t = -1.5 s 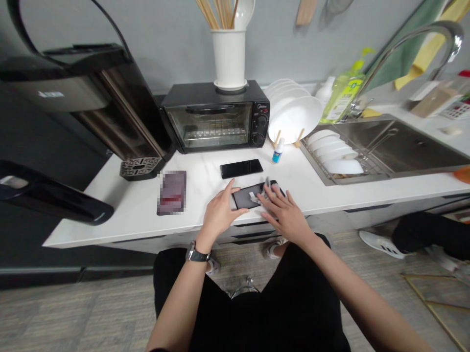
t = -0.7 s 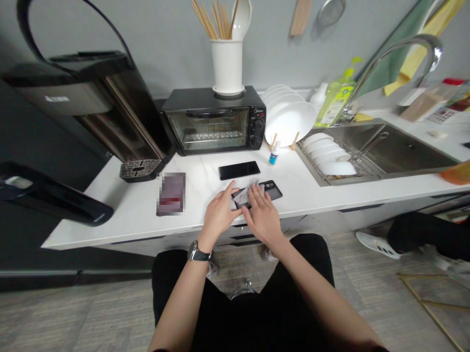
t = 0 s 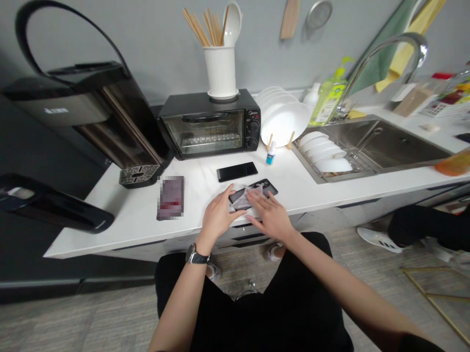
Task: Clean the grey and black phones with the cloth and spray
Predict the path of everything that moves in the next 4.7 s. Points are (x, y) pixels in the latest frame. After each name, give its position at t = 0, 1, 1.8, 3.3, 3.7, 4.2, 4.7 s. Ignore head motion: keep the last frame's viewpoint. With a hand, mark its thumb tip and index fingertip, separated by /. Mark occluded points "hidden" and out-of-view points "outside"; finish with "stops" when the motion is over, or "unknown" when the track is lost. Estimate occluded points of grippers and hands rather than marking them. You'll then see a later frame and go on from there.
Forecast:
grey phone in black-rimmed case: (253, 195) (248, 188) (259, 190) (243, 173) stops
grey phone with white sticker: (236, 171) (236, 171) (238, 169) (249, 188) (250, 192) stops
small grey cloth: (244, 199) (264, 183) (263, 189) (271, 184) (275, 187) (257, 181) (237, 201)
left hand: (243, 210)/(235, 183) (232, 188)/(233, 190) (234, 180)/(229, 163) (245, 208)/(234, 180) (242, 209)/(236, 190) (242, 211)/(240, 192) (239, 213)/(237, 185)
right hand: (247, 215)/(246, 194) (272, 181)/(267, 180) (261, 199)/(255, 190) (262, 180)/(272, 192) (275, 182)/(271, 177) (265, 190)/(255, 180) (242, 221)/(231, 210)

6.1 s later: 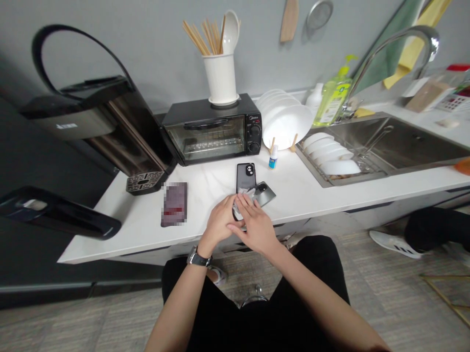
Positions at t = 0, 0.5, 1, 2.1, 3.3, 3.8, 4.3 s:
small grey cloth: (245, 201) (274, 194) (243, 203) (251, 205) (275, 190) (246, 203) (276, 189)
right hand: (228, 227)/(233, 199) (260, 210)/(267, 189) (232, 242)/(233, 214) (249, 232)/(244, 212) (256, 207)/(266, 185) (232, 235)/(233, 210) (253, 204)/(266, 182)

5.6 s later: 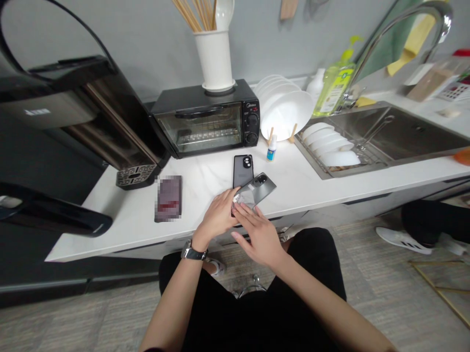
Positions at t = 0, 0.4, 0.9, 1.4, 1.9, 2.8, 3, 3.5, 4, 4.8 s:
grey phone with white sticker: (253, 193) (252, 193) (255, 193) (252, 194) (255, 192) (251, 191) (251, 190) (252, 189) (258, 187) (262, 185)
small grey cloth: (239, 200) (276, 183) (244, 197) (274, 181) (253, 198) (276, 188) (279, 183) (282, 181) (228, 198) (236, 193)
left hand: (239, 211)/(241, 189) (246, 213)/(245, 188) (241, 214)/(243, 190) (244, 214)/(244, 188) (245, 213)/(243, 188) (245, 213)/(238, 180) (241, 210)/(235, 179) (239, 204)/(239, 187) (235, 208)/(234, 213) (235, 205)/(237, 209)
right hand: (232, 232)/(231, 208) (263, 198)/(267, 179) (234, 227)/(232, 204) (261, 194)/(266, 176) (255, 217)/(249, 199) (265, 204)/(264, 187) (268, 195)/(270, 178) (281, 184)/(278, 175) (227, 213)/(225, 195) (235, 201)/(232, 190)

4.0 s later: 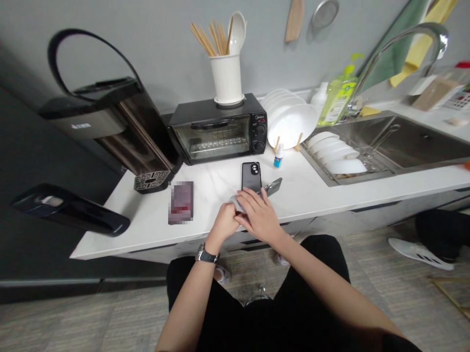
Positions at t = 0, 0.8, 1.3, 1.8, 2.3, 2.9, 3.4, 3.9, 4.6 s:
small grey cloth: (238, 202) (245, 198) (233, 201) (234, 200) (235, 200) hidden hidden hidden (228, 201)
right hand: (236, 217)/(235, 199) (244, 206)/(241, 194) (233, 206)/(230, 197) (263, 178)/(266, 186) (237, 207)/(233, 199) (241, 194)/(237, 192) (263, 180)/(266, 185) (228, 212)/(223, 204) (231, 209)/(230, 193)

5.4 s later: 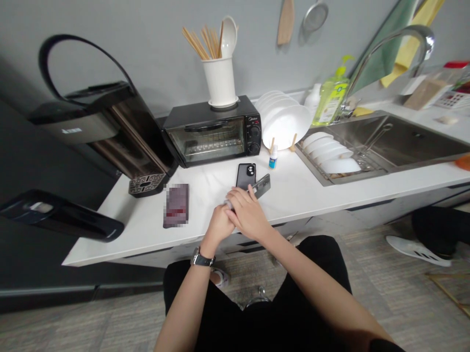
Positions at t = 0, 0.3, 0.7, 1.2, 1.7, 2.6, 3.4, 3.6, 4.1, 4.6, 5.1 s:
grey phone with white sticker: (256, 190) (250, 196) (263, 188) (252, 196) (253, 195) (251, 197) (249, 196) (261, 189) (257, 192) (243, 159) (241, 171)
small grey cloth: (229, 202) (253, 190) (239, 197) (267, 182) (245, 199) hidden (249, 193) (238, 199) (242, 172) (246, 142) (231, 148)
left hand: (236, 213)/(238, 215) (241, 210)/(239, 214) (237, 211)/(239, 214) (242, 209)/(240, 213) (239, 210)/(239, 214) (242, 209)/(240, 213) (239, 211)/(239, 214) (238, 211)/(238, 215) (243, 202)/(241, 207) (249, 161)/(246, 149) (249, 169)/(250, 164)
right hand: (229, 208)/(227, 199) (247, 195)/(250, 190) (236, 201)/(236, 195) (260, 178)/(262, 184) (243, 203)/(242, 190) (257, 183)/(259, 185) (242, 198)/(244, 193) (235, 206)/(236, 196) (239, 192)/(243, 194) (252, 144)/(243, 145) (238, 159)/(228, 155)

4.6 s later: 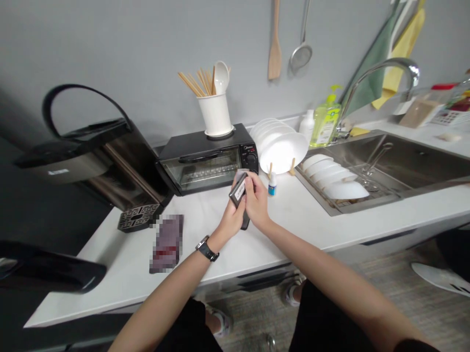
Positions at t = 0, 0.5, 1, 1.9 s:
grey phone with white sticker: (239, 192) (238, 202) (242, 195) (240, 195)
small grey cloth: (241, 175) (225, 182) (230, 191) (230, 189)
left hand: (245, 195)/(242, 180) (246, 200)/(248, 194) stops
right hand: (247, 177)/(239, 177) (232, 195)/(223, 189) (225, 204)/(231, 190) (226, 200)/(232, 190)

